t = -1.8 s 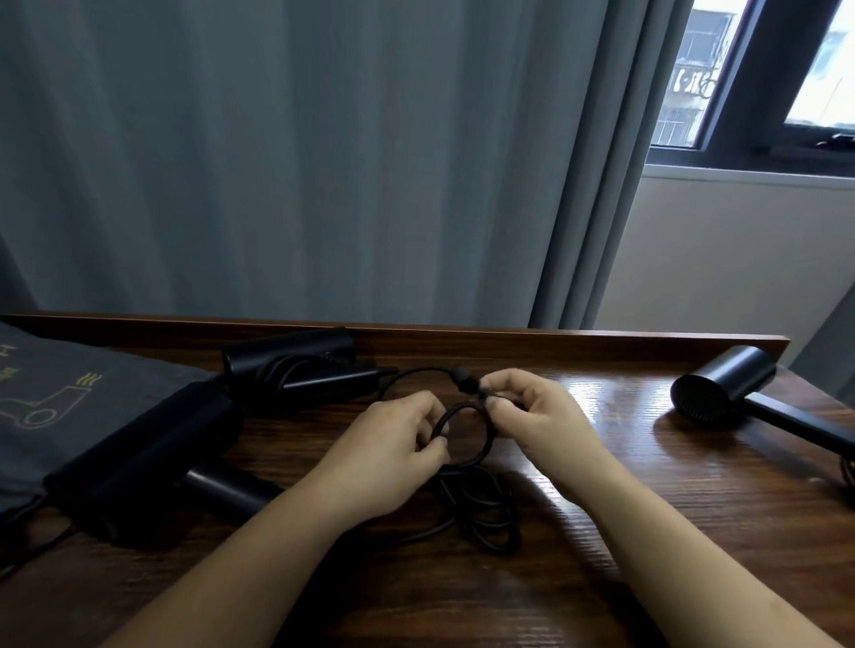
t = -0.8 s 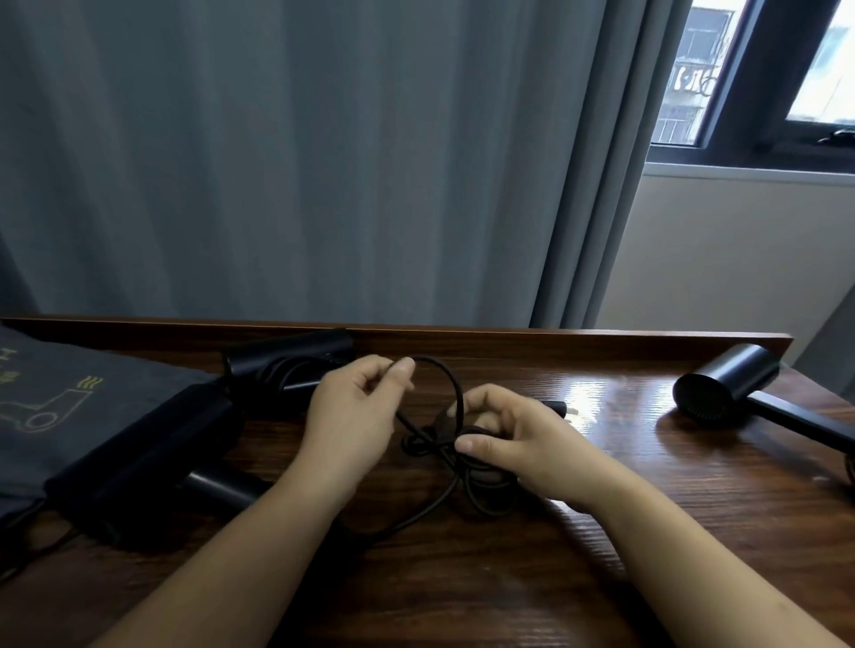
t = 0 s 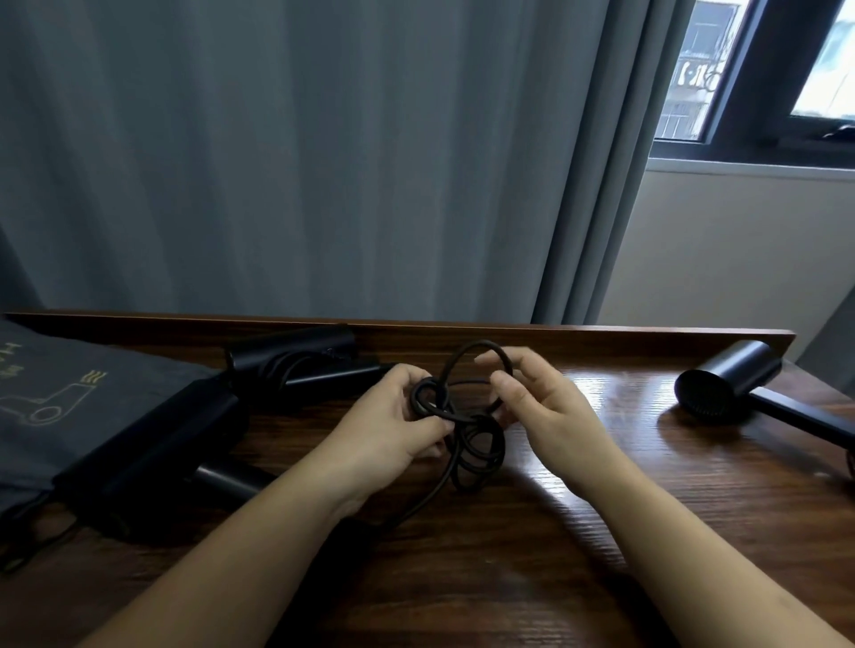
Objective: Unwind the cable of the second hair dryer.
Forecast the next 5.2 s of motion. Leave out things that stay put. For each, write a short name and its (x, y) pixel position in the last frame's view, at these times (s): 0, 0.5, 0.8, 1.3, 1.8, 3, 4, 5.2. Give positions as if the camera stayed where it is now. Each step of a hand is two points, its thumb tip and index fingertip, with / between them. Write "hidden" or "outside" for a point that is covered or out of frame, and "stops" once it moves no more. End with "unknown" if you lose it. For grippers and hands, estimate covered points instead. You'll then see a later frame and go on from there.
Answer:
black hair dryer power cord: (465, 425) (467, 437) (461, 440) (486, 443) (467, 445) (491, 455) (485, 440) (497, 416)
left hand: (454, 423)/(445, 391) (457, 428)/(468, 411) (457, 429)/(470, 412) (466, 420)/(488, 392) (446, 394)/(459, 412) (436, 375)/(453, 409) (428, 357)/(441, 357) (347, 328)/(361, 324)
right hand: (487, 374)/(478, 373) (510, 370)/(528, 376) (503, 383)/(526, 360) (478, 423)/(491, 385) (483, 413)/(458, 406) (508, 453)/(475, 412) (487, 426)/(458, 395) (498, 409)/(476, 388)

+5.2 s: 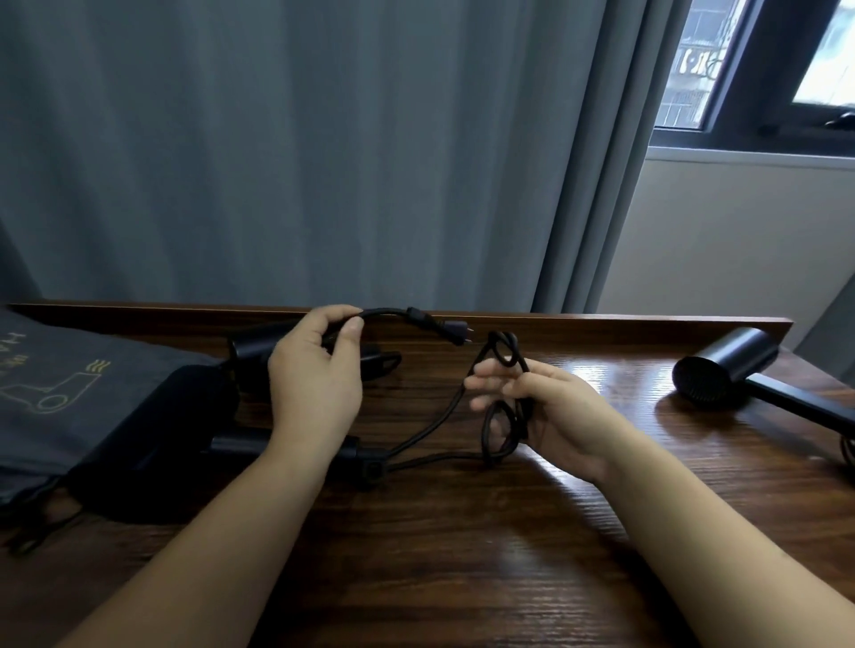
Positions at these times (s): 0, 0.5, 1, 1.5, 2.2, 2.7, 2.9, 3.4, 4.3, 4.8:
black hair dryer power cord: (497, 401) (487, 420) (432, 412) (428, 399) (421, 384) (410, 421) (389, 414) (493, 466) (471, 456) (468, 497)
black hair dryer: (174, 441) (174, 441) (174, 441) (265, 435) (257, 436) (271, 485) (289, 491) (142, 642) stops
left hand: (349, 315)/(363, 311) (464, 372)/(468, 372) (409, 340)/(435, 352) (416, 336)/(442, 345) (398, 345)/(411, 373) (330, 375)/(370, 381) (306, 351)/(331, 351) (414, 395)/(408, 390) (424, 452)/(437, 386) (419, 448)/(468, 437)
right hand: (498, 395)/(477, 375) (480, 390)/(467, 376) (471, 404)/(467, 420) (498, 347)/(489, 371) (520, 341)/(516, 373) (561, 401)/(569, 410) (588, 406)/(572, 413) (547, 522)/(532, 449) (551, 464)/(544, 456) (512, 480)/(495, 447)

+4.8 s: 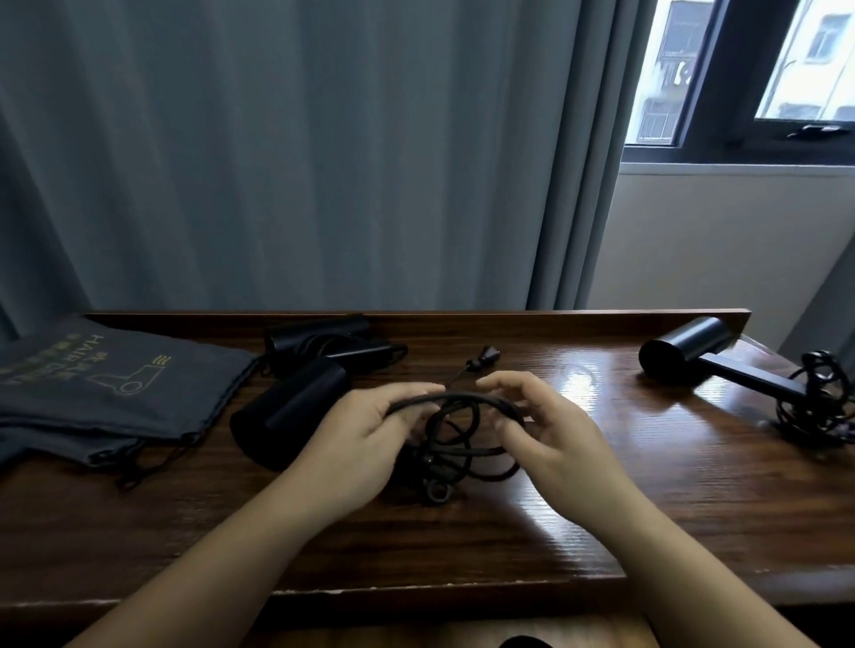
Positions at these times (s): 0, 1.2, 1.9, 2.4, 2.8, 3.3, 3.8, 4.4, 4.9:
black hair dryer power cord: (457, 428) (440, 439) (432, 443) (433, 423) (436, 420) (438, 412) (446, 416) (403, 403) (437, 369)
black hair dryer: (301, 418) (301, 418) (301, 418) (301, 418) (301, 418) (301, 418) (301, 418) (280, 429) (275, 429)
left hand: (421, 392)/(455, 384) (411, 417)/(429, 378) (380, 397)/(425, 345) (380, 361)/(392, 362) (326, 338)/(344, 356) (411, 332)/(425, 324) (416, 419)/(441, 405) (401, 382)/(413, 382) (386, 358)/(407, 365)
right hand: (491, 421)/(475, 392) (442, 416)/(435, 425) (450, 411)/(435, 401) (463, 408)/(448, 399) (490, 394)/(475, 376) (501, 408)/(478, 395) (512, 412)/(478, 421) (437, 406)/(424, 398) (558, 370)/(542, 372)

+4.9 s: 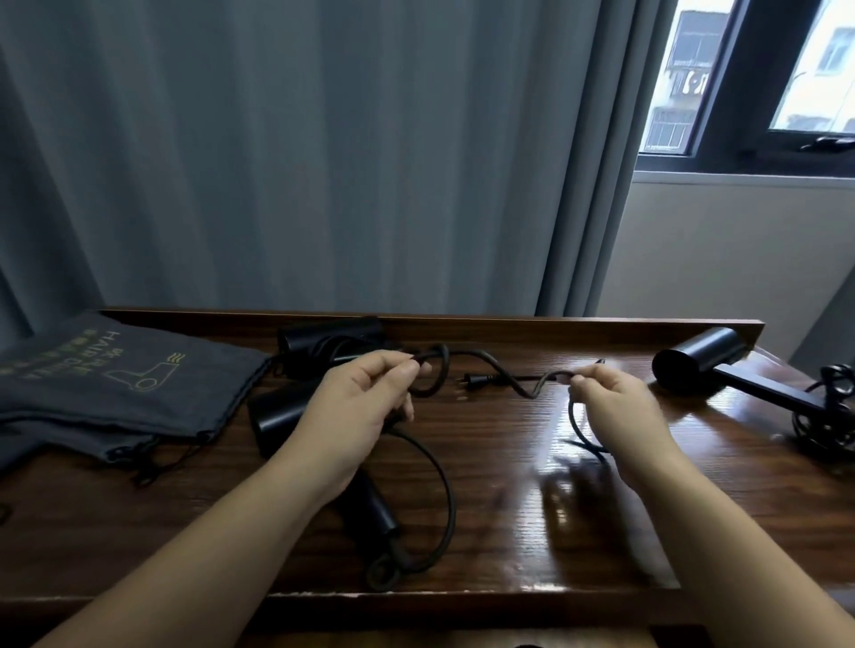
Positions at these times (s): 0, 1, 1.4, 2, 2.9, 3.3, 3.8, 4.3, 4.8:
black hair dryer power cord: (454, 374) (470, 406) (462, 406) (452, 443) (457, 431) (480, 424) (463, 431) (465, 432) (455, 418)
left hand: (405, 362)/(427, 369) (449, 405)/(455, 379) (426, 370)/(437, 363) (439, 422)/(441, 419) (342, 386)/(344, 323) (458, 465)/(467, 373) (434, 409)/(452, 411) (464, 391)/(462, 381) (426, 421)/(460, 376)
right hand: (574, 378)/(558, 379) (489, 395)/(478, 414) (487, 402)/(478, 423) (477, 416)/(471, 445) (502, 406)/(486, 422) (496, 404)/(501, 428) (507, 400)/(486, 423) (486, 402)/(475, 430) (507, 396)/(479, 409)

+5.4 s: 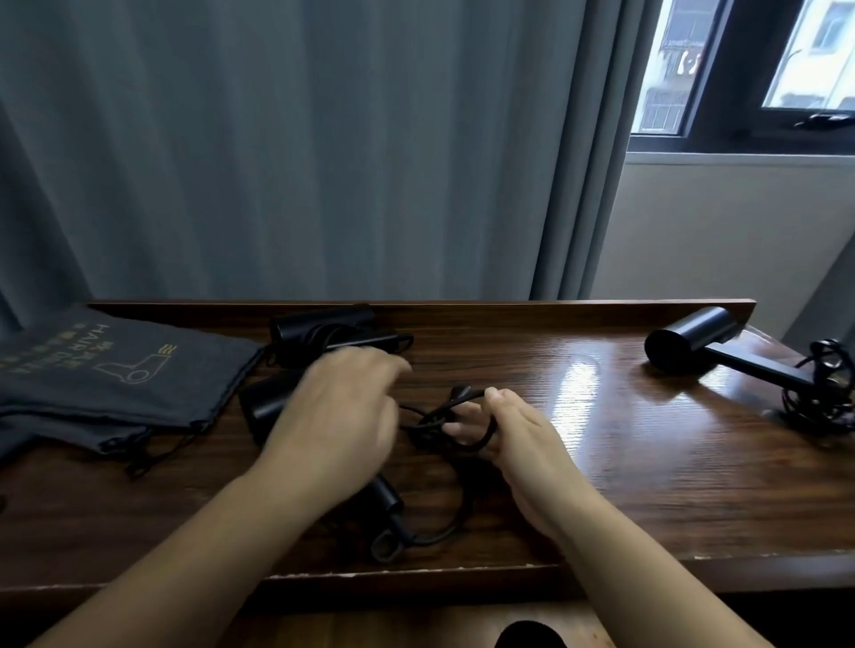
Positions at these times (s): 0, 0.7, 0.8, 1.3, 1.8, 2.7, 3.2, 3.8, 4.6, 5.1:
black hair dryer power cord: (441, 422) (448, 412) (445, 411) (453, 411) (471, 403) (456, 405) (454, 407) (449, 407) (444, 444) (435, 455)
left hand: (385, 385)/(408, 358) (365, 298)/(387, 311) (318, 282)/(352, 281) (359, 335)/(365, 305) (458, 426)/(460, 391) (447, 373)/(441, 381) (443, 374)/(436, 365) (418, 365)/(433, 355) (439, 389)/(454, 361) (416, 388)/(437, 369)
right hand: (488, 391)/(463, 404) (525, 391)/(517, 408) (523, 397)/(514, 401) (550, 404)/(530, 403) (521, 371)/(520, 352) (438, 408)/(453, 405) (431, 431)/(467, 431) (430, 469)/(467, 461) (452, 435)/(435, 413) (446, 451)/(451, 456)

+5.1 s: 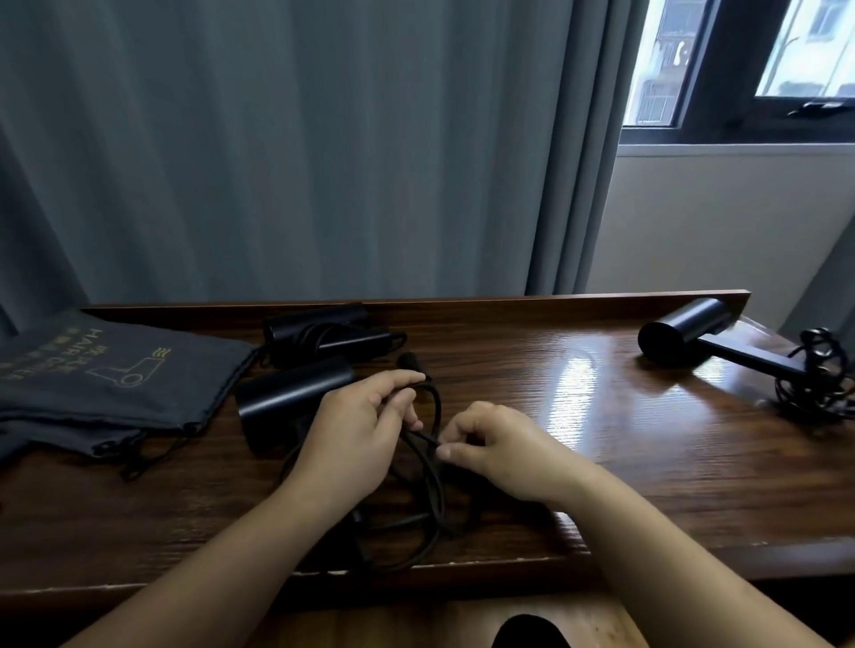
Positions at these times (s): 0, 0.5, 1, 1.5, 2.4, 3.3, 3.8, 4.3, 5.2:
black hair dryer power cord: (425, 452) (438, 421) (422, 428) (452, 394) (447, 421) (491, 415) (492, 438) (453, 462) (537, 402)
left hand: (404, 386)/(425, 367) (364, 371)/(377, 353) (387, 377)/(400, 354) (368, 352)/(374, 341) (393, 371)/(396, 358) (343, 346)/(356, 332) (346, 356)/(376, 351) (399, 338)/(391, 346) (449, 447)/(436, 394)
right hand: (437, 448)/(441, 452) (569, 388)/(563, 400) (436, 401)/(424, 343) (571, 279)/(566, 297) (467, 367)/(453, 362) (609, 285)/(606, 298) (570, 364)/(584, 378) (468, 394)/(516, 413) (583, 329)/(575, 347)

